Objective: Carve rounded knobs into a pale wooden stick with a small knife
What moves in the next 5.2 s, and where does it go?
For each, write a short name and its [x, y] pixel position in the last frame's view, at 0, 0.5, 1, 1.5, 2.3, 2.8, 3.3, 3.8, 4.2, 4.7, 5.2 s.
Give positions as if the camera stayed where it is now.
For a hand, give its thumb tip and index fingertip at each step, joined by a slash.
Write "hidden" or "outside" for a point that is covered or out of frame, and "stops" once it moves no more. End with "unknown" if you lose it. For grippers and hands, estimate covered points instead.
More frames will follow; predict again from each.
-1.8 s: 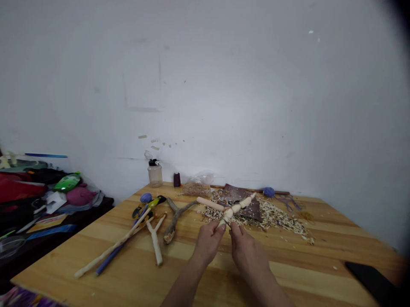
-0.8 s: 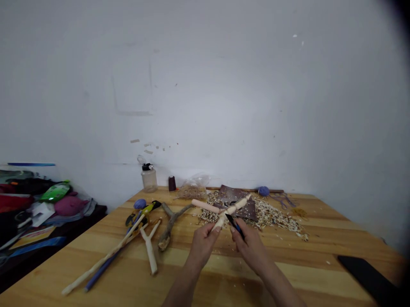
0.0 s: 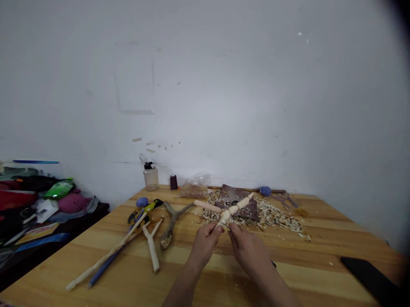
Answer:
left hand: [221, 226]/[223, 234] [221, 232]/[222, 231] [220, 229]/[221, 224] [219, 225]/[220, 224] [221, 228]/[222, 232] [221, 227]/[222, 234] [223, 228]/[223, 235] [223, 227]/[223, 234] [222, 227]/[222, 234] [219, 232]/[221, 226] [221, 225]/[222, 233]

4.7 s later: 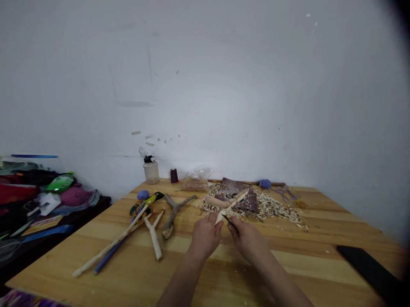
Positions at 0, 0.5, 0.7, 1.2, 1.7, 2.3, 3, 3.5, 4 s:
black and blue utility knife: [234, 228] [241, 225] [239, 227] [236, 230] [237, 228] [237, 228] [238, 229] [244, 218] [236, 226]
left hand: [219, 222]/[221, 217] [221, 216]/[222, 224] [222, 216]/[223, 222] [223, 217]/[222, 224] [223, 217]/[219, 224] [223, 218]/[220, 225] [225, 220]/[224, 230] [223, 217]/[224, 223] [222, 216]/[224, 223]
right hand: [231, 225]/[229, 226] [233, 222]/[233, 226] [233, 224]/[230, 223] [233, 224]/[231, 222] [233, 225]/[229, 218] [233, 225]/[230, 218] [236, 227]/[230, 220] [237, 219]/[233, 219] [233, 224]/[227, 217]

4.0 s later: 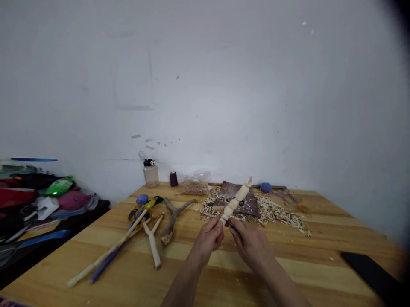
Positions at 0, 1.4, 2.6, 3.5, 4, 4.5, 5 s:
black and blue utility knife: [237, 232] [249, 225] [237, 231] [235, 231] [242, 226] [240, 231] [237, 234]
left hand: [222, 222]/[224, 228] [225, 225]/[225, 228] [221, 222]/[226, 231] [225, 230]/[224, 232] [225, 221]/[228, 230] [226, 223]/[229, 231] [225, 231]/[223, 232]
right hand: [234, 230]/[228, 223] [240, 221]/[237, 222] [234, 231]/[231, 230] [234, 232]/[230, 225] [235, 227]/[231, 223] [234, 231]/[230, 227] [234, 231]/[230, 225]

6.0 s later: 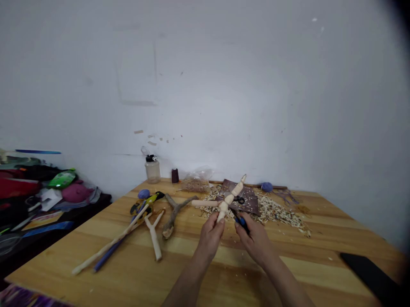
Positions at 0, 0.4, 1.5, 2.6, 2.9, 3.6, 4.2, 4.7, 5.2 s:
black and blue utility knife: [243, 224] [239, 228] [237, 231] [239, 228] [238, 229] stops
right hand: [237, 224]/[234, 220] [237, 229]/[230, 219] [239, 230]/[231, 221] [234, 226]/[233, 229] [235, 228]/[235, 231] [233, 228]/[234, 229] [230, 224]/[230, 231] [235, 229]/[231, 222] [237, 229]/[234, 224]

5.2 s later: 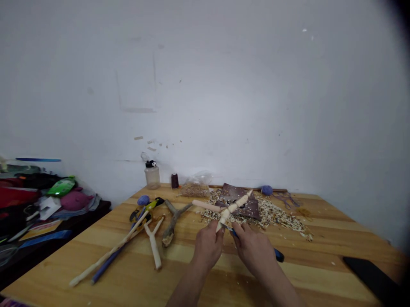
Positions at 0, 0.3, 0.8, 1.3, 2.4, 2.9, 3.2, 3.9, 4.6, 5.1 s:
pale forked stick with carved knobs: [225, 213] [221, 211] [218, 209] [222, 212] [224, 213] [221, 212] [217, 207] [224, 213] [225, 214] [225, 210]
black and blue utility knife: [236, 235] [232, 231] [238, 231] [237, 234] [236, 235] [232, 235] [242, 228] [236, 233] [232, 233] [243, 228]
left hand: [221, 228]/[223, 230] [219, 229]/[220, 228] [219, 223]/[220, 226] [221, 224]/[222, 231] [221, 226]/[222, 233] [219, 227]/[221, 230] [219, 219]/[218, 228] [220, 228]/[223, 232] [220, 228]/[220, 229] [222, 224]/[225, 224]
right hand: [237, 234]/[234, 229] [237, 234]/[232, 228] [234, 230]/[232, 228] [238, 234]/[230, 224] [237, 235]/[231, 225] [238, 236]/[230, 227] [235, 226]/[233, 227] [234, 233]/[232, 235] [232, 232]/[231, 234] [236, 228]/[239, 236]

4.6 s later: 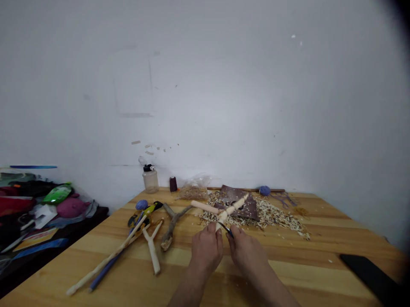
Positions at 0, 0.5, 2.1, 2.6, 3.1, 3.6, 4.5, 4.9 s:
black and blue utility knife: [231, 235] [241, 230] [240, 230] [235, 236] [233, 236] [234, 235] [233, 235] [230, 236]
right hand: [230, 234]/[229, 236] [234, 230]/[237, 238] [234, 230]/[232, 228] [236, 235]/[230, 225] stops

